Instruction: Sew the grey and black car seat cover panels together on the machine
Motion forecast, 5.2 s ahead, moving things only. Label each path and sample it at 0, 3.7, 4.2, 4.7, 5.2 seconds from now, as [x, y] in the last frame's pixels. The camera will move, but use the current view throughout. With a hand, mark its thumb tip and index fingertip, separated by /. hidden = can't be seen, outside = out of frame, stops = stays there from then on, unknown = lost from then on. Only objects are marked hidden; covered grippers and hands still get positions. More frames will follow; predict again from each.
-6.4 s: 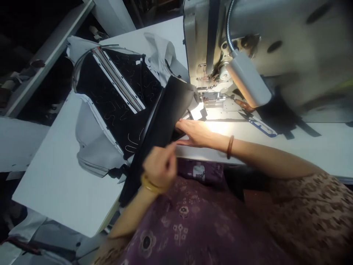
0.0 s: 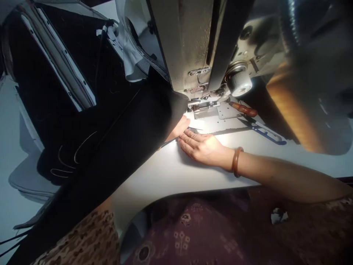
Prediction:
grey and black car seat cover: [88, 121] [39, 225] outside [42, 193] [52, 196]
right hand: [187, 144]/[180, 139] [144, 160]/[149, 151] outside [111, 260]/[112, 251] [197, 168]/[180, 167]

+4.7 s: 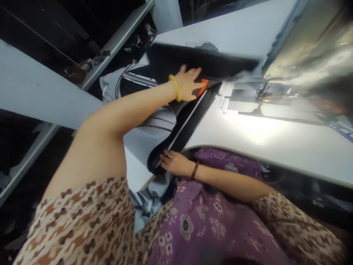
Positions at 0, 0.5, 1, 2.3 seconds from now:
grey and black car seat cover: [163, 107] [164, 111] [175, 109] [180, 104]
left hand: [196, 97]/[201, 83] [224, 96]/[218, 103] [220, 131]/[218, 139] [212, 125]/[227, 120]
right hand: [166, 165]/[165, 164] [252, 138]/[236, 133] [243, 131]/[231, 129] [229, 139]/[227, 144]

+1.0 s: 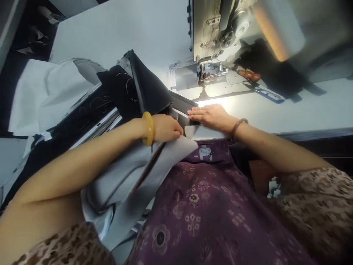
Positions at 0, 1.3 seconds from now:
grey and black car seat cover: [113, 121] [117, 114]
left hand: [175, 128]/[178, 135] [168, 122]/[181, 110]
right hand: [198, 117]/[188, 118] [187, 132]/[188, 136]

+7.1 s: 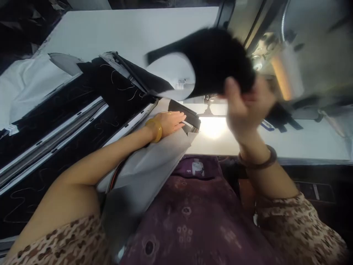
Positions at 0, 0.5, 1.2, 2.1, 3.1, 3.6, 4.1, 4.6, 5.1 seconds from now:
grey and black car seat cover: [102, 129] [104, 127] [112, 119] [123, 118] [133, 107] [133, 108] [126, 107] [132, 103] [137, 100]
small curved black and white fabric piece: [210, 63] [175, 103] [176, 90] [178, 99] [186, 101] [186, 101] [184, 98] [193, 91] [195, 90]
left hand: [183, 124]/[184, 119] [182, 136]/[178, 138] [175, 105]/[179, 103] [175, 112]/[186, 107] [183, 120]/[190, 117] [183, 118]/[191, 116] [184, 116]/[193, 112] [197, 107]/[203, 105] [199, 107]/[208, 105]
right hand: [226, 80]/[220, 80] [175, 120]/[171, 115] [192, 121]/[190, 123] [196, 123]/[189, 121] [197, 121]/[193, 124] [197, 122]/[193, 125] [196, 119]/[192, 120] [206, 111]/[204, 112] [211, 110]/[207, 111]

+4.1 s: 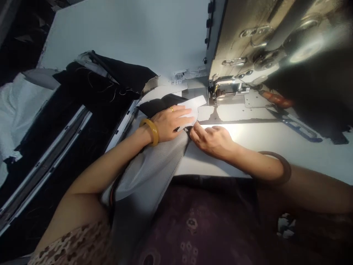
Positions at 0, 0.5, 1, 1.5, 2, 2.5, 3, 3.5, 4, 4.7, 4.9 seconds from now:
grey and black car seat cover: [105, 132] [116, 122] [121, 118] [123, 115] [120, 117] [123, 118] [122, 121] [126, 115] [127, 118] [121, 114] [120, 127]
small curved black and white fabric piece: [179, 105] [190, 93] [193, 91] [194, 91] [193, 90] [189, 85] [189, 85] [187, 85] [185, 83] [179, 78] hidden
left hand: [182, 128]/[193, 121] [198, 114]/[206, 109] [201, 113]/[212, 109] [200, 112]/[212, 108] [199, 111]/[212, 108] [206, 99]/[208, 98] [193, 109]/[208, 108] [202, 111]/[206, 110] [205, 109]/[205, 108] [200, 99]/[205, 93] [190, 110]/[178, 89]
right hand: [196, 133]/[193, 131] [211, 119]/[208, 118] [217, 118]/[212, 117] [216, 119]/[211, 117] [217, 117]/[211, 117] [217, 120]/[207, 113] [217, 117]/[209, 116] [216, 118]/[210, 117] [216, 116]/[210, 111] [215, 117]/[211, 109] [216, 116]/[208, 109]

